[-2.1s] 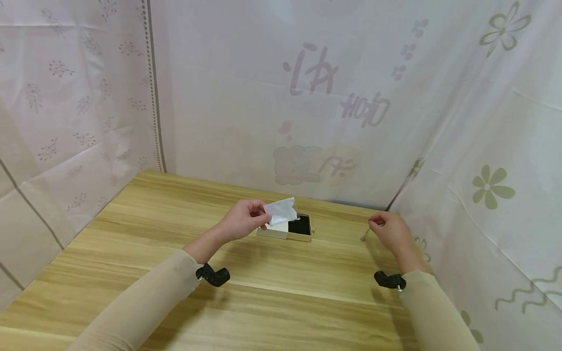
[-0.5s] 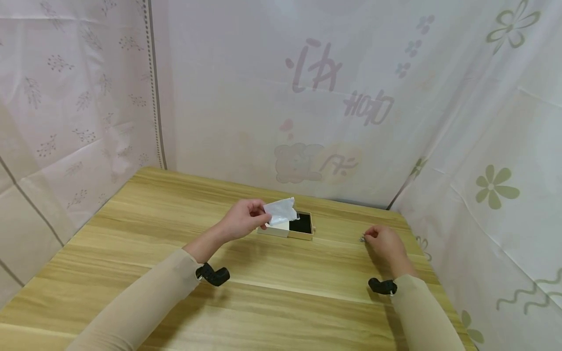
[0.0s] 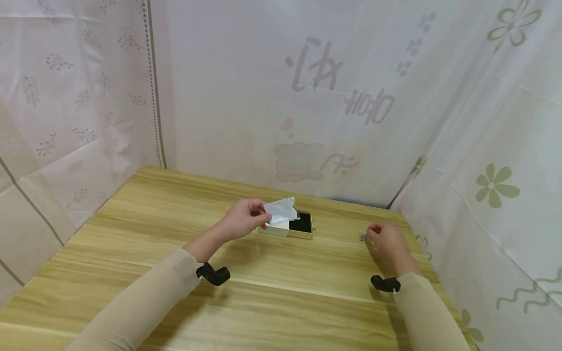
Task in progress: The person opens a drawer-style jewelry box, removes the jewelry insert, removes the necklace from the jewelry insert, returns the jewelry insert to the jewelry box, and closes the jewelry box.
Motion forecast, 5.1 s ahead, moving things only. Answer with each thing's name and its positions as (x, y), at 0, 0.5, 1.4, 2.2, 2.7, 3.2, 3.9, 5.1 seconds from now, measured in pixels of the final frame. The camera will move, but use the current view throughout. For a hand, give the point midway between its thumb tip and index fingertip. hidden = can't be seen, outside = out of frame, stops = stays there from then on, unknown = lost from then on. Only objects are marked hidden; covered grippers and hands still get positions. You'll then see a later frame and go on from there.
white jewelry insert card: (280, 211) (282, 212) (290, 216) (291, 216) (290, 214) (289, 211) (298, 201) (315, 195)
left hand: (280, 219) (283, 219) (289, 221) (292, 222) (292, 220) (289, 215) (284, 213) (278, 221)
right hand: (377, 231) (355, 218) (306, 212) (307, 212) (310, 216) (310, 218) (318, 207) (333, 201)

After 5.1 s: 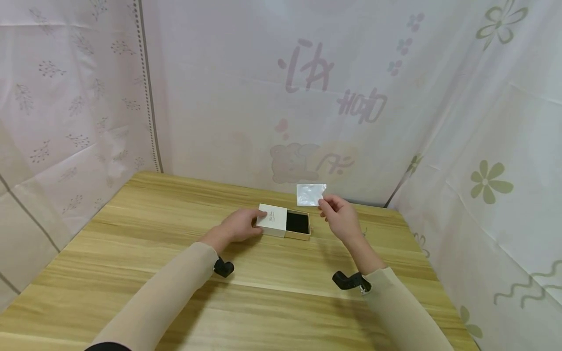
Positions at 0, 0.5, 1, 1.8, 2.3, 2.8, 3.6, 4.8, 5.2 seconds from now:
white jewelry insert card: (311, 195) (310, 199) (306, 206) (299, 216) (294, 218) (295, 220) stops
right hand: (328, 201) (328, 202) (325, 208) (317, 218) (310, 218) (310, 224) (325, 219) (319, 228) (320, 226)

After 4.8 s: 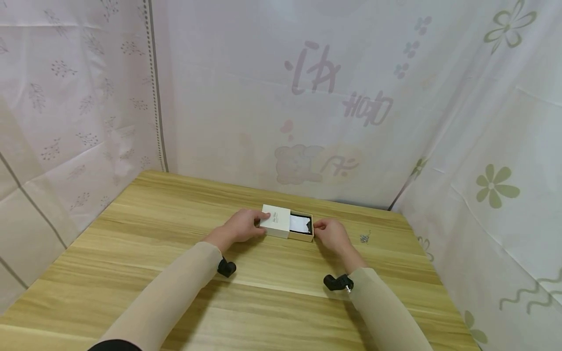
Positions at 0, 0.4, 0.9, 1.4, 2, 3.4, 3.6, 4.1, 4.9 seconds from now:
right hand: (323, 229) (323, 228) (322, 228) (322, 229) (321, 229) (316, 227) stops

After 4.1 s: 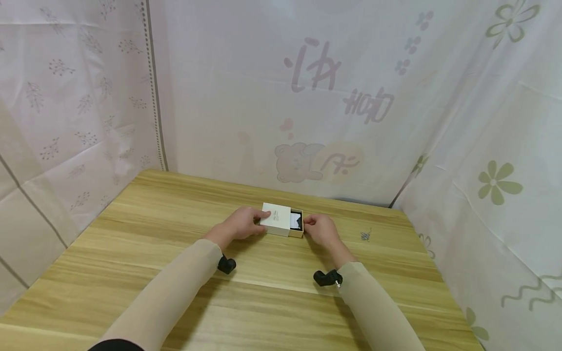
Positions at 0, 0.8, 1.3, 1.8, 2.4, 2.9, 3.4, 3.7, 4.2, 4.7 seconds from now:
right hand: (313, 225) (313, 225) (311, 225) (309, 224) (306, 224) (300, 224) (299, 224) (300, 224) (301, 224) (305, 229)

